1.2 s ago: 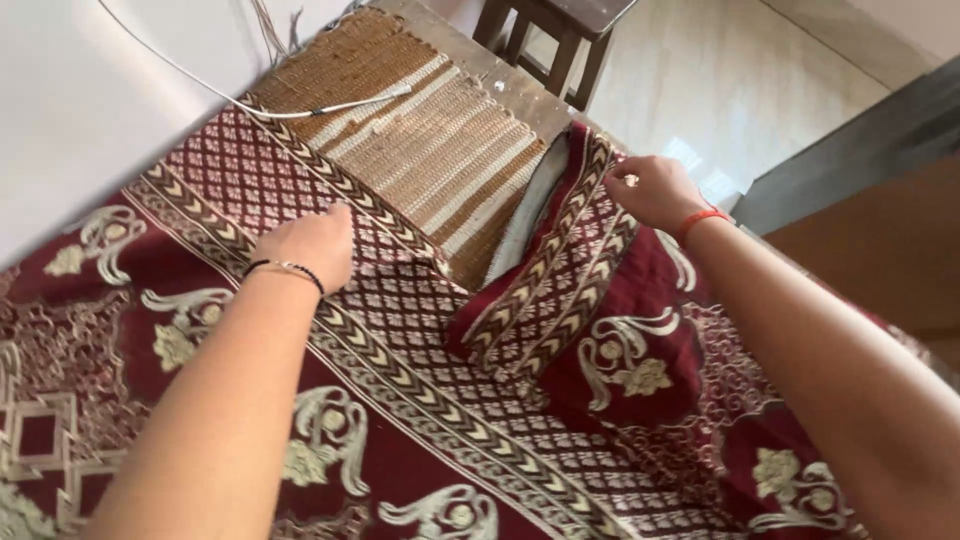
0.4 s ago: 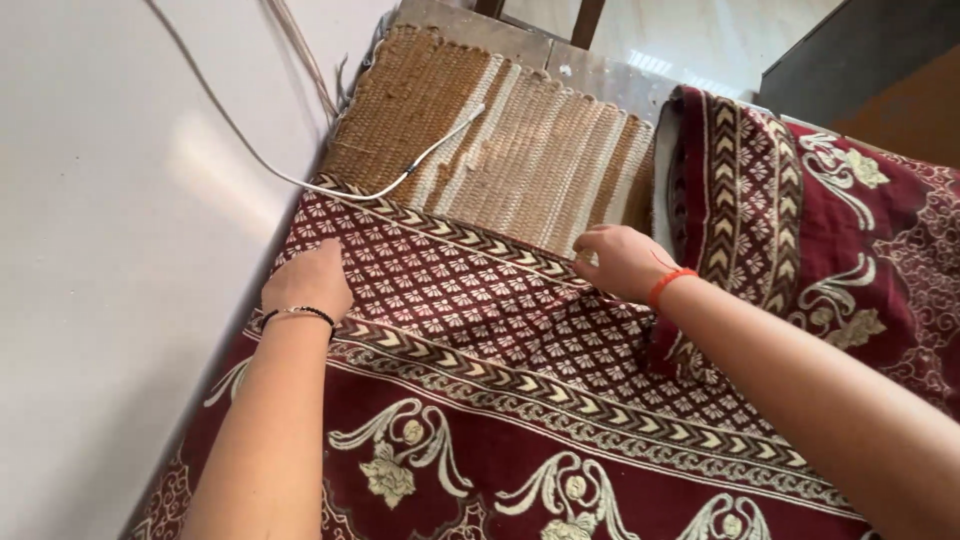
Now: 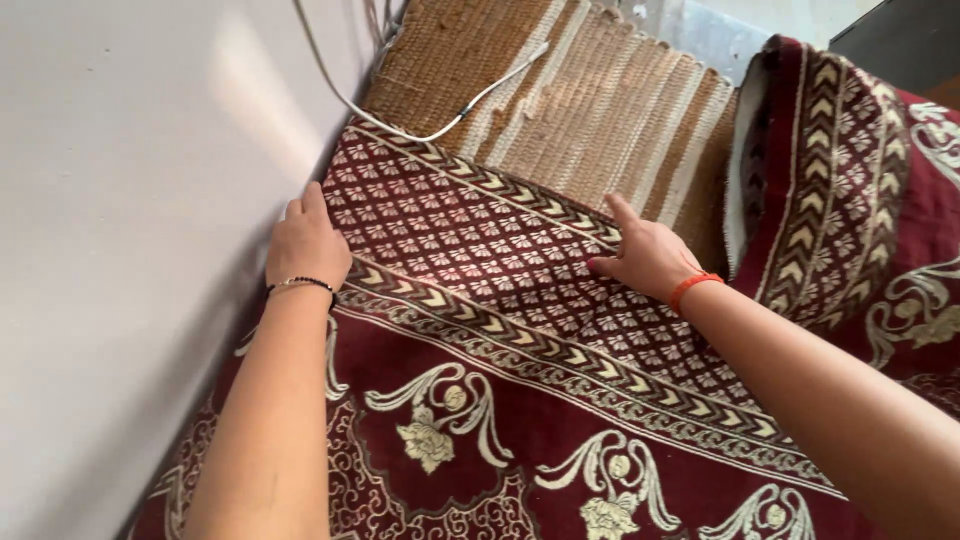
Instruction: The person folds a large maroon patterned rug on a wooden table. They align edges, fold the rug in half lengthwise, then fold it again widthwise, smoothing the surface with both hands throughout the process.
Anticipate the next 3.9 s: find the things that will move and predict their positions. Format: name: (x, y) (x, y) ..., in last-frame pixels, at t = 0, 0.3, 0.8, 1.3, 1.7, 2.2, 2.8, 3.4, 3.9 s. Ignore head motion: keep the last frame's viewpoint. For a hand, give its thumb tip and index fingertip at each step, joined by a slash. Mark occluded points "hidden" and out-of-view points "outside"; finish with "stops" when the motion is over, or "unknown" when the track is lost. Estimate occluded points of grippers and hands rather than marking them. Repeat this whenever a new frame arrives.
maroon patterned rug: (533, 378) (549, 380) (561, 399) (540, 389) (518, 403) (534, 399) (534, 416) (546, 418) (563, 397)
left hand: (332, 232)/(315, 191) (325, 229)/(307, 221) (332, 225)/(316, 219) (460, 255)/(434, 186) (407, 271)/(382, 173) (319, 269)/(300, 282) (324, 267)/(325, 264) (449, 369)/(424, 239) (438, 344)/(413, 257)
right hand: (591, 264)/(614, 197) (591, 259)/(616, 223) (573, 276)/(572, 215) (537, 285)/(539, 230) (546, 300)/(556, 246) (545, 284)/(563, 230) (526, 353)/(523, 269) (579, 282)/(611, 217) (583, 354)/(596, 285)

